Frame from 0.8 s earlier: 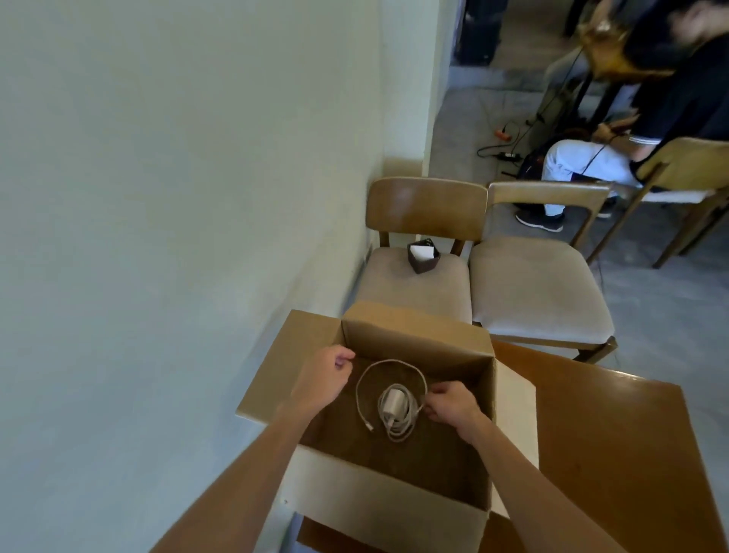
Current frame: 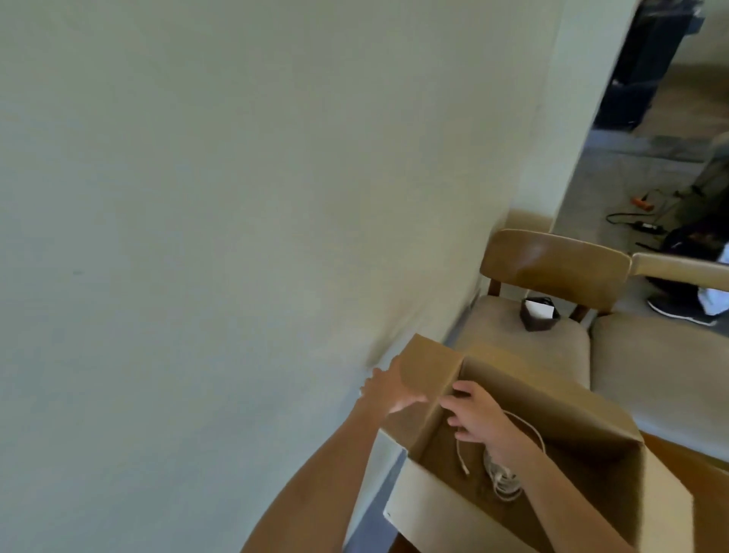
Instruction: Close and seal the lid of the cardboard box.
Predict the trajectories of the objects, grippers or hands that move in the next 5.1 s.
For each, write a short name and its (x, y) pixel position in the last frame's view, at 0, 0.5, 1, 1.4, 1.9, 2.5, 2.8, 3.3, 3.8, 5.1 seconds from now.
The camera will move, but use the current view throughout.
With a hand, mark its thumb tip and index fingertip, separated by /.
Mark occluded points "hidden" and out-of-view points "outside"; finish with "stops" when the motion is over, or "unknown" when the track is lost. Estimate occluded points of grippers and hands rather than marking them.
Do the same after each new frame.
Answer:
cardboard box: (530, 462) (509, 477) (527, 477) (519, 483) (528, 484) (520, 477) (519, 469) (522, 456) (510, 482) (523, 466)
left hand: (436, 401)/(398, 357) (447, 385)/(447, 357) (501, 442)/(493, 414) (490, 437)/(488, 399) (486, 443)/(493, 405) (490, 407)/(501, 397) (482, 372)/(485, 345) (476, 312)/(482, 332) (452, 392)/(460, 372) (453, 398)/(437, 403)
right hand: (442, 403)/(450, 390) (479, 403)/(492, 394) (647, 503)/(647, 481) (637, 496)/(699, 530) (651, 460)/(668, 434) (564, 463)/(562, 443) (600, 455)/(613, 407) (677, 371)/(648, 391) (608, 465)/(605, 448) (519, 447)/(507, 426)

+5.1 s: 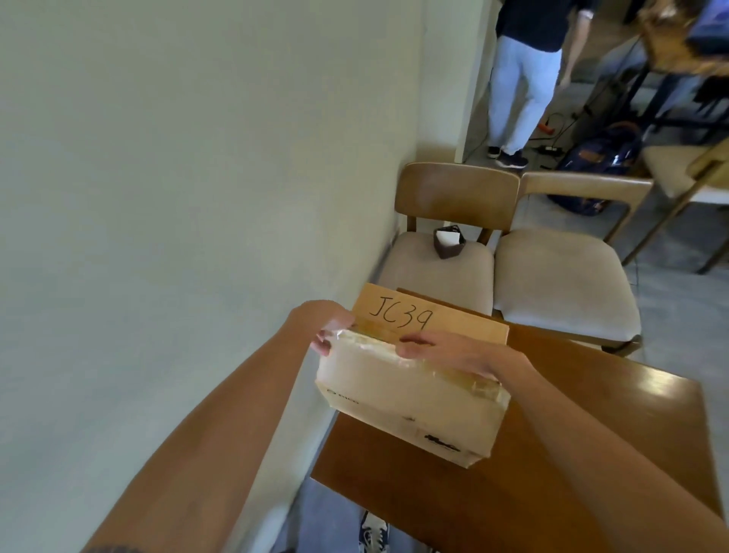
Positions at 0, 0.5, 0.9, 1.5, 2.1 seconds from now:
cardboard box: (412, 371) (417, 366) (420, 368) (471, 408) (471, 405)
left hand: (350, 326)/(340, 334) (386, 343)/(396, 306) (432, 342)/(405, 299) (465, 388)/(463, 340) (457, 403)/(465, 349)
right hand: (394, 354)/(395, 340) (410, 429)/(406, 358) (478, 413)/(444, 357) (471, 377)/(481, 344) (483, 420)/(484, 359)

